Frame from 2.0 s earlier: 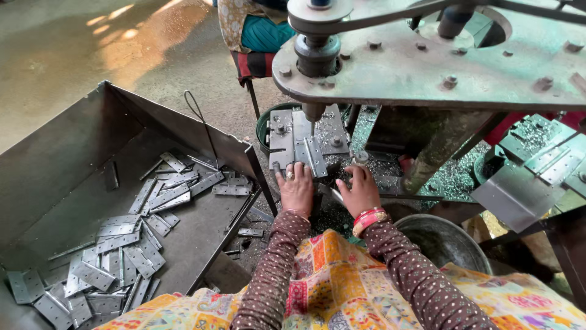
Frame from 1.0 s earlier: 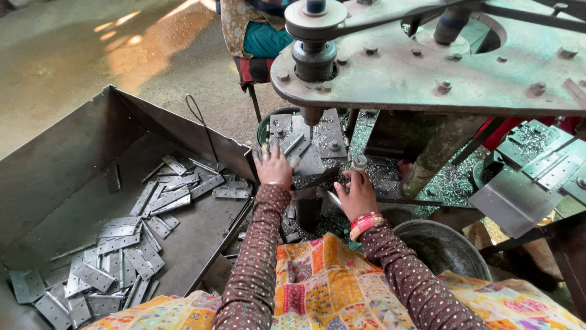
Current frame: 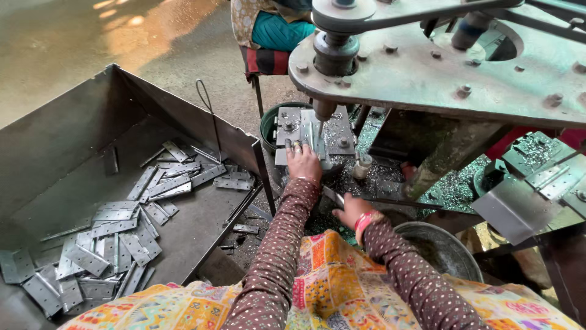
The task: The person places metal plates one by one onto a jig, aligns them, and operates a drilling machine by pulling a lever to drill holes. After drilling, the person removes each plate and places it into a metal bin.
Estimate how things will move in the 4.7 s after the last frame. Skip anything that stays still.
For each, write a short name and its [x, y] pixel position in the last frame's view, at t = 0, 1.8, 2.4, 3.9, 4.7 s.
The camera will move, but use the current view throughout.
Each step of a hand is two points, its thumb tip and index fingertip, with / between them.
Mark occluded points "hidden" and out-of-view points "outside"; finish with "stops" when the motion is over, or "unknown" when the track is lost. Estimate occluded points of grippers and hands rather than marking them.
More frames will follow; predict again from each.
steel hinge plate: [312, 137] [312, 124] [312, 124] [312, 124] hidden
steel hinge plate: hidden [144, 245] [161, 214] [316, 150] [315, 133]
curved metal drill lever: [335, 197] [347, 193] [341, 192] [338, 207] [337, 201]
left hand: [312, 160]/[308, 155] [159, 223]/[135, 225] [174, 225]/[170, 229] [314, 165]/[311, 155] [317, 158]/[314, 153]
right hand: [334, 215]/[348, 206] [348, 201]/[357, 190] [343, 198]/[353, 189] [342, 227]/[353, 212] [335, 221]/[349, 207]

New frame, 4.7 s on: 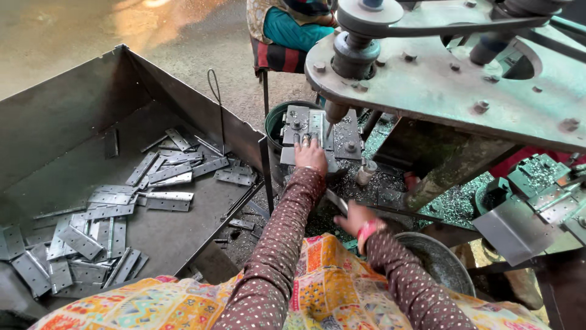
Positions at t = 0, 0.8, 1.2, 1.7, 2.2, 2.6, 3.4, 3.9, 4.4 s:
steel hinge plate: [320, 131] [316, 120] [324, 157] [317, 132] [310, 148] [320, 151] [320, 139] [321, 135] [319, 128]
left hand: [320, 157]/[318, 151] [314, 144]/[312, 145] [316, 175]/[318, 165] [323, 152]/[320, 142] [317, 162]/[309, 145] [322, 170]/[317, 163] [319, 163]/[316, 157] [318, 165]/[318, 159] [316, 157]/[314, 155]
right hand: [335, 222]/[349, 208] [335, 222]/[349, 213] [350, 183]/[359, 177] [349, 185]/[358, 179] [349, 186]/[356, 180] [346, 188]/[354, 182] [339, 212]/[352, 206] [339, 214]/[351, 205] [338, 216]/[351, 205]

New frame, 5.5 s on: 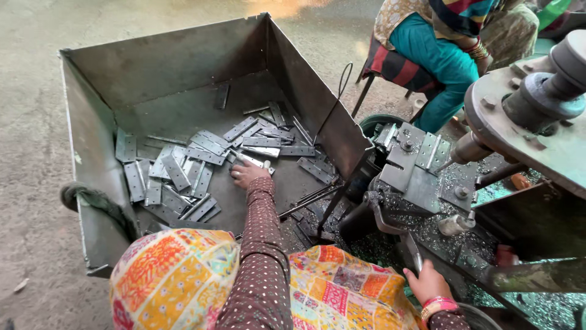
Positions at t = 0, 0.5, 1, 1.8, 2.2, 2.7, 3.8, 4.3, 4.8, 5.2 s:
steel hinge plate: [253, 166] [255, 166] [343, 141] [436, 178] [429, 178] [430, 171] [434, 160] [433, 179] [416, 177] [427, 181]
curved metal drill lever: [413, 251] [419, 236] [413, 234] [410, 247] [412, 235] [412, 234] [420, 236] [426, 240] stops
left hand: [268, 164]/[238, 158] [254, 175]/[244, 174] [333, 154]/[323, 140] [413, 190]/[410, 181] [406, 197]/[401, 188] [409, 191]/[406, 185] [405, 186]/[405, 183] [423, 180]/[409, 172] [406, 192]/[390, 170] [414, 192]/[411, 179]
right hand: [405, 270]/[424, 270] [412, 253]/[433, 245] [406, 256]/[426, 246] [405, 265]/[419, 260] [406, 254]/[422, 250] [406, 254]/[424, 250] [431, 233]/[440, 232] [444, 232]/[456, 227] [444, 230]/[456, 227] [440, 233]/[454, 228]

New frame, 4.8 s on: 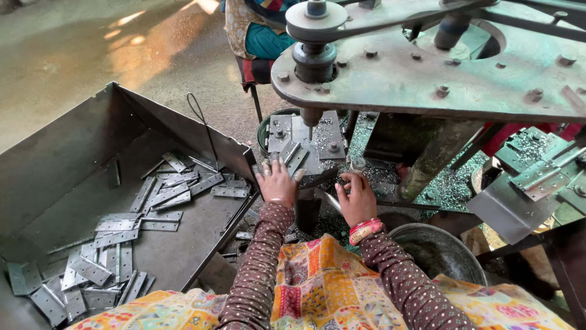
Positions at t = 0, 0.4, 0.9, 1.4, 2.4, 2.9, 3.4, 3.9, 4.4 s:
steel hinge plate: [293, 157] [308, 155] [311, 159] [307, 148] [304, 129] stops
steel hinge plate: hidden hidden hidden hidden hidden [176, 193] [186, 196] [196, 200] [214, 164]
curved metal drill lever: [331, 201] [333, 200] [331, 208] [330, 203] [335, 210] [333, 194] [353, 194] [331, 195] [331, 194]
left hand: [300, 171]/[281, 160] [309, 167]/[304, 158] [310, 178]/[307, 171] [308, 172]/[304, 162] [304, 157]/[303, 152] [180, 194]/[175, 182] [179, 194]/[182, 191] [211, 211]/[204, 212] [204, 171]/[197, 164]
right hand: [338, 186]/[344, 178] [339, 190]/[347, 180] [336, 220]/[345, 211] [334, 215]/[343, 210] [335, 226]/[347, 213] [344, 194]/[350, 188] [362, 191]/[368, 189] [340, 192]/[346, 188] [339, 191]/[344, 189]

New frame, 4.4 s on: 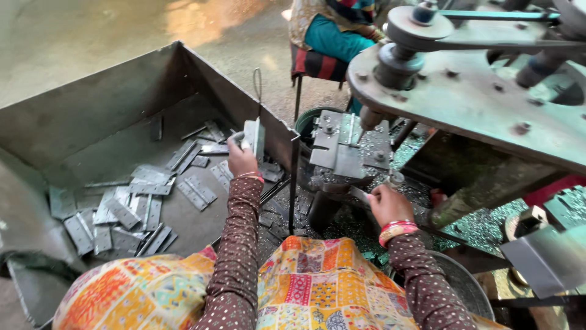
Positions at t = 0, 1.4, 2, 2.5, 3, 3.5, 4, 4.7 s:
steel hinge plate: [254, 139] [350, 153] [352, 154] [348, 138] [349, 131] [352, 128] [348, 131] [355, 168]
curved metal drill lever: [361, 195] [359, 200] [357, 215] [357, 211] [355, 210] [357, 214] [353, 223] [365, 205]
left hand: [243, 143]/[238, 135] [342, 164]/[339, 155] [343, 173]/[340, 167] [341, 167]/[337, 161] [341, 168]/[340, 163] [346, 161]/[344, 157] [342, 150]/[338, 148] [339, 175]/[340, 171]
right hand: [369, 195]/[374, 194] [359, 216]/[372, 211] [358, 229]/[369, 225] [359, 232]/[369, 227] [356, 233]/[366, 227] [356, 235]/[368, 233] [354, 237]/[364, 234] [375, 184]/[384, 180]

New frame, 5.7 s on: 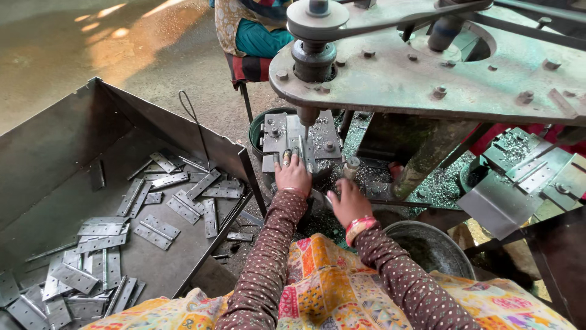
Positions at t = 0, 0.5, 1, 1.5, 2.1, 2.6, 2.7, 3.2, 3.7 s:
steel hinge plate: [302, 153] [302, 158] [302, 147] [301, 137] [297, 134] stops
steel hinge plate: [210, 217] [210, 217] [210, 217] [210, 217] [210, 217] [210, 217] [210, 217] [231, 153] [302, 168]
curved metal drill lever: [327, 201] [325, 201] [325, 201] [323, 203] [325, 194] [316, 193] [314, 190] [314, 192] [320, 195]
left hand: [305, 169]/[299, 163] [303, 175]/[299, 165] [304, 173]/[302, 166] [301, 167]/[298, 163] [235, 183]/[226, 183] [213, 228]/[199, 223] [215, 227]/[205, 225] [231, 168]/[225, 162] [314, 188]/[294, 177]
right hand: [330, 194]/[340, 186] [328, 219]/[340, 210] [329, 221]/[340, 209] [327, 222]/[338, 209] [329, 199]/[339, 187] [322, 193]/[331, 181] [321, 192]/[331, 182] [317, 191]/[327, 181] [324, 194]/[333, 183]

